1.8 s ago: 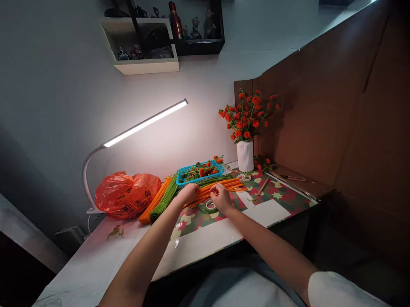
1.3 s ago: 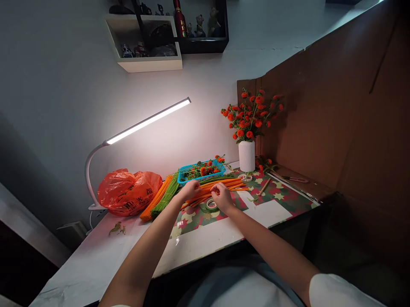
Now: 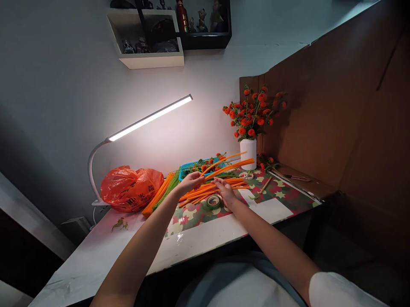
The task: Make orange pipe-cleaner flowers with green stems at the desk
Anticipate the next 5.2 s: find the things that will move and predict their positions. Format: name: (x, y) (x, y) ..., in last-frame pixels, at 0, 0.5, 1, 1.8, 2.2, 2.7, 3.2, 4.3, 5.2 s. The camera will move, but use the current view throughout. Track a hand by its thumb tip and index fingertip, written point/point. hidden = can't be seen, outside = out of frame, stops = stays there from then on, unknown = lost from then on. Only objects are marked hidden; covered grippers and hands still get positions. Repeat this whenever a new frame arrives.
orange pipe cleaners: (225, 168) (226, 179) (229, 180) (226, 176) (223, 178) (215, 193) (238, 172) (205, 163) (197, 178)
left hand: (205, 177)/(203, 181) (208, 186)/(205, 189) (209, 185)/(205, 188) (207, 180)/(203, 186) (209, 186)/(205, 191) (207, 180)/(206, 186) (194, 191)/(197, 190) (209, 171)/(214, 176) (191, 176)/(194, 171)
right hand: (213, 180)/(213, 179) (214, 182)/(215, 184) (213, 183)/(215, 182) (213, 183)/(215, 183) (214, 182)/(217, 182) (213, 184)/(215, 184) (236, 158)/(230, 164) (205, 166)/(205, 166) (206, 178)/(204, 180)

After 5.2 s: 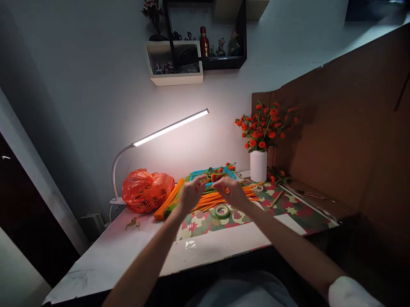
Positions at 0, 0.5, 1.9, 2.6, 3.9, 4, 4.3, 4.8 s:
orange pipe cleaners: (208, 185) (213, 201) (214, 207) (214, 206) (216, 206) stops
left hand: (203, 183)/(205, 178) (215, 202)/(215, 203) (215, 208)/(215, 210) (216, 205)/(212, 211) (216, 211)/(218, 212) stops
right hand: (217, 186)/(215, 188) (214, 203)/(215, 197) (216, 208)/(217, 212) (217, 206)/(220, 210) (219, 211)/(221, 213) (220, 212)/(222, 213) (219, 215)/(222, 217) (221, 208)/(221, 211)

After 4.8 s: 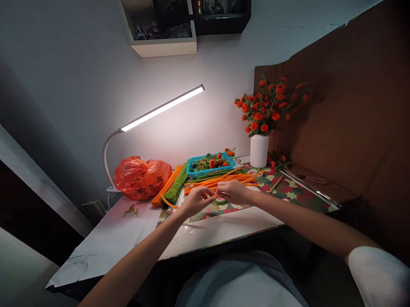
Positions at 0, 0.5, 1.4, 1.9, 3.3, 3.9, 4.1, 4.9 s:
left hand: (215, 198)/(214, 199) (214, 198)/(216, 201) (214, 200)/(216, 199) (216, 199)/(213, 204) (215, 206)/(213, 207) (214, 203)/(214, 207) (215, 203)/(213, 208) (212, 203)/(215, 202)
right hand: (219, 195)/(219, 197) (219, 198)/(219, 200) (218, 199)/(221, 202) (217, 197)/(218, 201) (218, 200)/(218, 204) (218, 203)/(218, 206) stops

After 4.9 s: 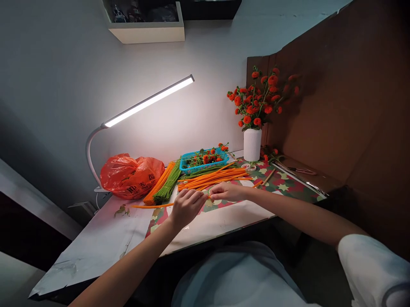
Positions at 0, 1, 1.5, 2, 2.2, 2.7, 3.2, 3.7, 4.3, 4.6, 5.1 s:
orange pipe cleaners: (208, 196) (172, 213) (198, 209) (227, 205) (256, 198) (257, 190) (289, 208) (258, 147) (247, 176) stops
thin wooden stick: (268, 177) (268, 177) (268, 177) (268, 177) (268, 177) (268, 177) (269, 173) (222, 158) (194, 167) (192, 169) (196, 167)
left hand: (205, 199)/(208, 198) (213, 207)/(214, 206) unknown

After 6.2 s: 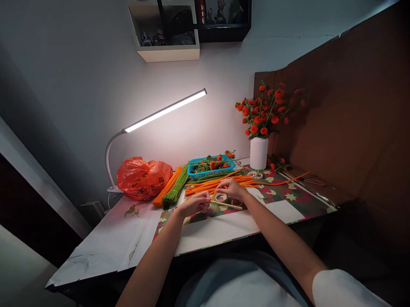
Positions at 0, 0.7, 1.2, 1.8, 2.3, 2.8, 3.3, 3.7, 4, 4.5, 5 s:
thin wooden stick: (224, 204) (220, 201) (219, 199) (217, 192) (209, 176) (226, 203) (224, 208) (220, 195) (215, 183) (211, 179) (220, 182)
left hand: (210, 199)/(207, 199) (212, 200)/(207, 200) (211, 200)/(207, 201) (211, 195)/(207, 197) (202, 186)/(196, 191) (213, 203)/(207, 204) (214, 204)/(207, 206) (214, 195)/(209, 199) (210, 190)/(208, 193) (206, 187)/(205, 192) (210, 190)/(209, 197)

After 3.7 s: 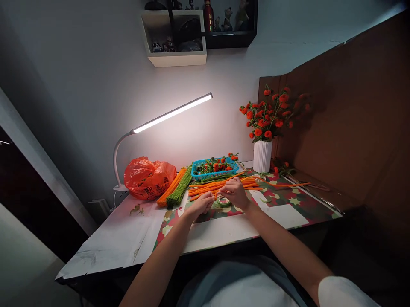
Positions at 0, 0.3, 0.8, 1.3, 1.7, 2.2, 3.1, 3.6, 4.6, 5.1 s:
orange pipe cleaners: (263, 185) (262, 184) (262, 185) (261, 184) (260, 185) (259, 186) (256, 188) (254, 189) (253, 190) (252, 187)
thin wooden stick: (224, 197) (219, 185) (215, 181) (224, 184) (229, 198) (227, 207) (219, 182) (225, 197) (228, 205) (225, 202)
left hand: (217, 197)/(212, 200) (213, 191)/(211, 195) (209, 188)/(209, 193) (214, 192)/(212, 198) (216, 201)/(207, 207) (218, 206)/(209, 212) (211, 189)/(212, 195) (214, 202)/(211, 210) (215, 207)/(214, 215) (215, 203)/(214, 210)
right hand: (217, 190)/(221, 194) (215, 190)/(218, 194) (214, 191)/(219, 195) (216, 192)/(219, 194) (217, 194)/(221, 195) (217, 192)/(222, 194) (220, 186)/(225, 190) (219, 194)/(222, 195) (219, 200)/(223, 198) (216, 193)/(223, 196)

